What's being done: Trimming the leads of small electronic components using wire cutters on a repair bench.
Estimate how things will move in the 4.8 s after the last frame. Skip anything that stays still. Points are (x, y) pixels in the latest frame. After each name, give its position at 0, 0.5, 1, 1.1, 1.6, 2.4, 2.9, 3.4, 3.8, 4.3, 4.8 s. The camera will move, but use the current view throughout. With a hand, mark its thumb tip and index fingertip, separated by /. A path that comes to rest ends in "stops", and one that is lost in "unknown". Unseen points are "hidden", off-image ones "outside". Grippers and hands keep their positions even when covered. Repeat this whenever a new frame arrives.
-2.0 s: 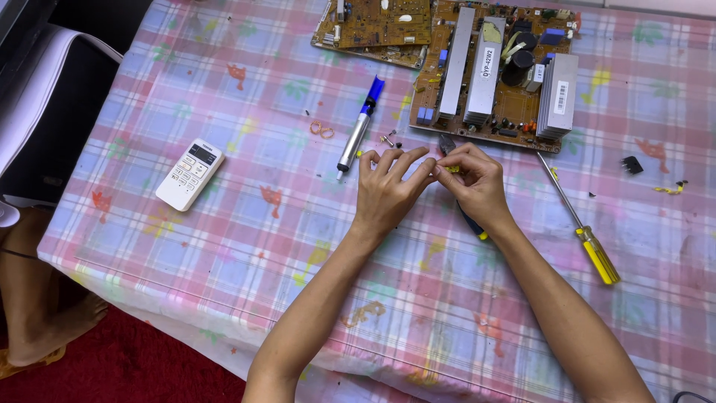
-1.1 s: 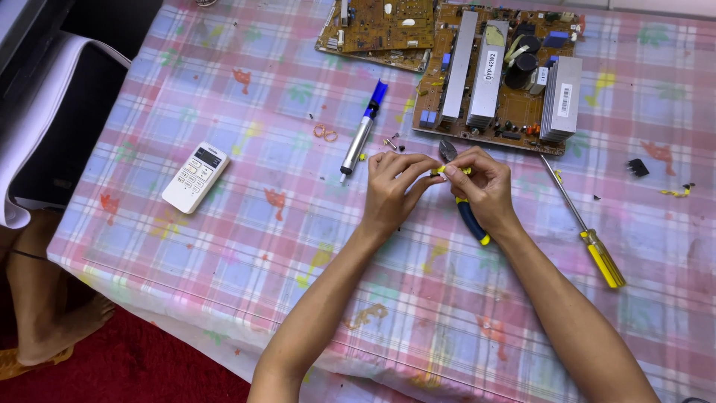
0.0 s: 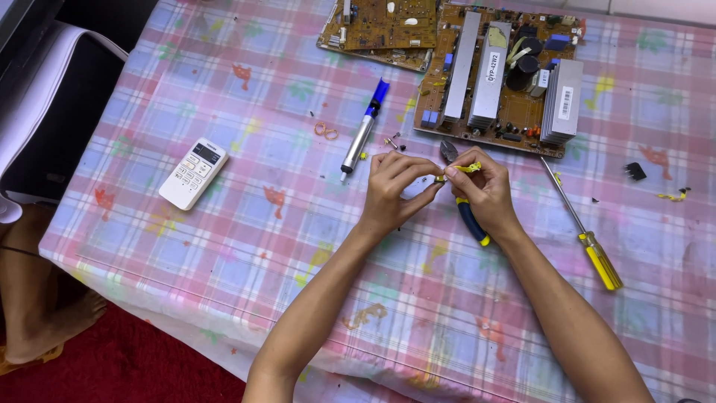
small black component wrapped in yellow tape: (452, 172) (447, 171) (447, 171) (447, 172) (452, 174) (441, 175) (441, 179) (440, 175) (436, 172) stops
left hand: (439, 177)/(443, 171) (438, 176)/(436, 167) (444, 171)/(442, 162) (443, 172)/(441, 163) (447, 175)/(445, 168) (439, 173)/(439, 167) (438, 177)/(439, 170) (436, 174)/(434, 166) (433, 168)/(430, 162) (424, 165)/(424, 161) (432, 171)/(431, 158)
right hand: (449, 167)/(449, 170) (443, 168)/(443, 167) (456, 167)/(454, 171) (454, 168)/(454, 172) (456, 171)/(456, 175) (445, 174)/(443, 177) (445, 176)/(446, 179) (449, 174)/(448, 178) (443, 173)/(444, 174) (435, 174)/(438, 168) (446, 170)/(444, 176)

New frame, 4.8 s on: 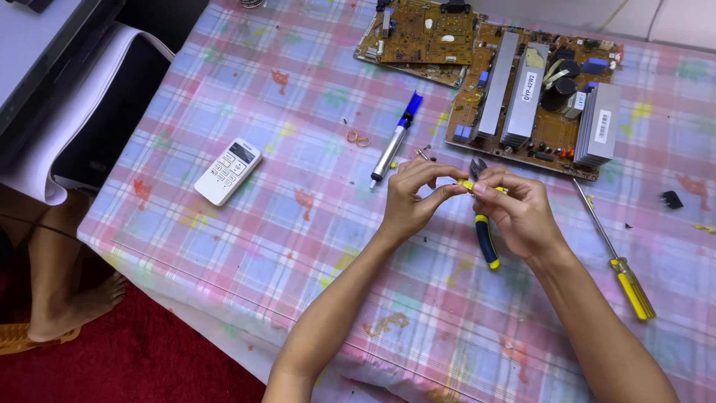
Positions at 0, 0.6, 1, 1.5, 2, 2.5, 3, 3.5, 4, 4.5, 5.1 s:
small black component wrapped in yellow tape: (469, 185) (480, 138) (483, 136) (483, 143) (485, 153) (482, 153) (526, 138) (647, 148) (672, 175) (707, 183) (709, 186)
left hand: (468, 187)/(468, 174) (460, 135)/(464, 124) (480, 149)/(470, 125) (477, 148)/(477, 133) (471, 143)/(472, 140) (465, 143)/(468, 141) (515, 141)/(520, 127) (629, 153)/(633, 134) (661, 182)/(667, 161) (702, 192)/(700, 172) (711, 195)/(702, 175)
right hand: (478, 187)/(476, 192) (471, 173)/(486, 119) (482, 130)/(489, 122) (471, 143)/(468, 148) (472, 150)/(478, 147) (472, 148)/(473, 150) (532, 134)/(528, 134) (658, 144)/(646, 147) (676, 175)/(676, 172) (715, 185)/(705, 181) (709, 191)/(706, 186)

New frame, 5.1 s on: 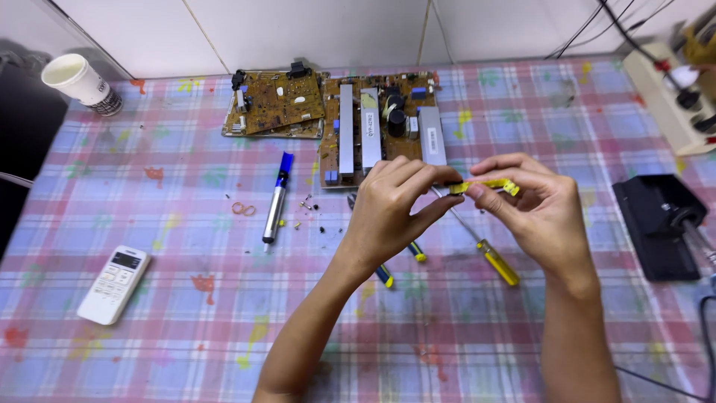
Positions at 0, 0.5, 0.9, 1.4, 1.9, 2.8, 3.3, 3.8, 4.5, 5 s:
small black component wrapped in yellow tape: (465, 187) (459, 188) (459, 191) (456, 192) (453, 192) (454, 192) (455, 193) (456, 183) (449, 179) (450, 177)
left hand: (464, 195)/(453, 182) (450, 197)/(453, 178) (449, 199)/(449, 183) (448, 199)/(448, 183) (447, 201)/(447, 182) (448, 198)/(448, 182) (448, 201)/(448, 182) (447, 187)/(445, 175) (442, 178)/(433, 171) (443, 180)/(444, 167)
right hand: (471, 189)/(470, 185) (463, 190)/(463, 180) (463, 192)/(464, 184) (461, 190)/(462, 183) (459, 192)/(460, 185) (459, 190)/(460, 183) (462, 192)/(463, 185) (454, 180)/(455, 175) (455, 168)/(453, 170) (458, 172)/(457, 171)

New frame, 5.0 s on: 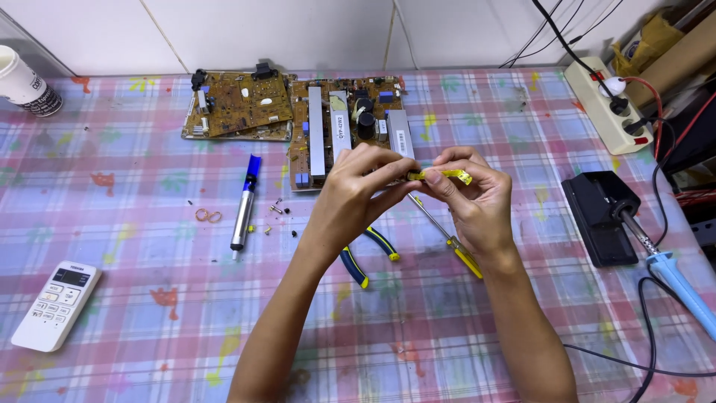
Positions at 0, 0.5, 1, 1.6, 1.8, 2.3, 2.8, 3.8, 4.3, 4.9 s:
small black component wrapped in yellow tape: (422, 176) (435, 178) (428, 194) (417, 179) (420, 176) (431, 175) (422, 171) (364, 206) (366, 230) (372, 232)
left hand: (416, 179)/(417, 166) (423, 182)/(430, 176) (421, 181)/(427, 177) (415, 175)/(421, 167) (411, 174)/(418, 168) (419, 175)/(424, 172) (413, 169)/(419, 160) (367, 210)/(368, 199) (370, 222)/(371, 214) (375, 233)/(378, 217)
right hand: (429, 171)/(428, 171) (441, 172)/(443, 167) (429, 192)/(426, 187) (432, 179)/(430, 169) (436, 176)/(434, 163) (441, 171)/(445, 155) (446, 178)/(448, 165) (369, 205)/(367, 193) (361, 239)/(365, 219) (377, 227)/(377, 225)

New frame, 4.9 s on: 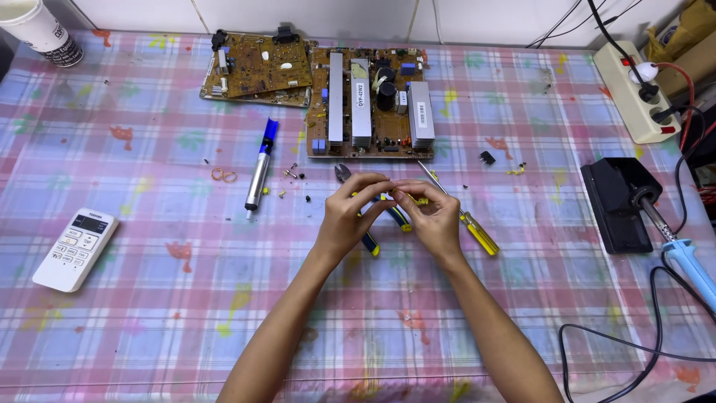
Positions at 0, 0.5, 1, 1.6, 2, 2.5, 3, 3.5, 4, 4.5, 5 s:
small black component wrapped in yellow tape: (389, 197) (392, 199) (392, 199) (393, 199) (393, 201) (394, 199) (391, 203) (391, 198) (391, 193) (419, 187) (396, 199)
left hand: (392, 198)/(397, 181) (391, 201)/(392, 192) (388, 199)/(391, 191) (395, 201)/(396, 191) (392, 201)/(395, 193) (390, 196)/(395, 192) (381, 191)/(389, 193) (391, 197)/(393, 189) (385, 196)/(382, 191) (367, 180)/(366, 182) (395, 200)/(400, 188)
right hand: (394, 193)/(394, 191) (400, 197)/(396, 203) (399, 195)/(398, 201) (397, 196)/(397, 198) (400, 197)/(399, 204) (393, 199)/(395, 201) (390, 209)/(392, 210) (396, 193)/(394, 197) (396, 193)/(394, 186) (424, 182)/(421, 180) (402, 191)/(399, 188)

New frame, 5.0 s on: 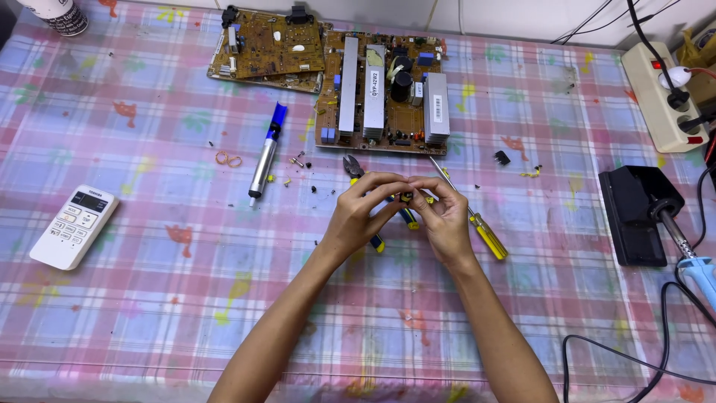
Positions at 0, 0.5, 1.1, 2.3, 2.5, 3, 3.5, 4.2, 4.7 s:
left hand: (406, 198)/(413, 186) (402, 192)/(404, 178) (398, 192)/(404, 179) (393, 188)/(402, 189) (392, 189)/(399, 194) (403, 192)/(402, 184) (408, 194)/(409, 181) (407, 198)/(402, 160) (411, 195)/(413, 183)
right hand: (413, 188)/(410, 185) (410, 189)/(408, 183) (406, 187)/(407, 184) (399, 199)/(402, 197) (395, 205)/(397, 204) (416, 190)/(416, 185) (429, 183)/(423, 179) (409, 191)/(412, 185) (416, 187)/(414, 183)

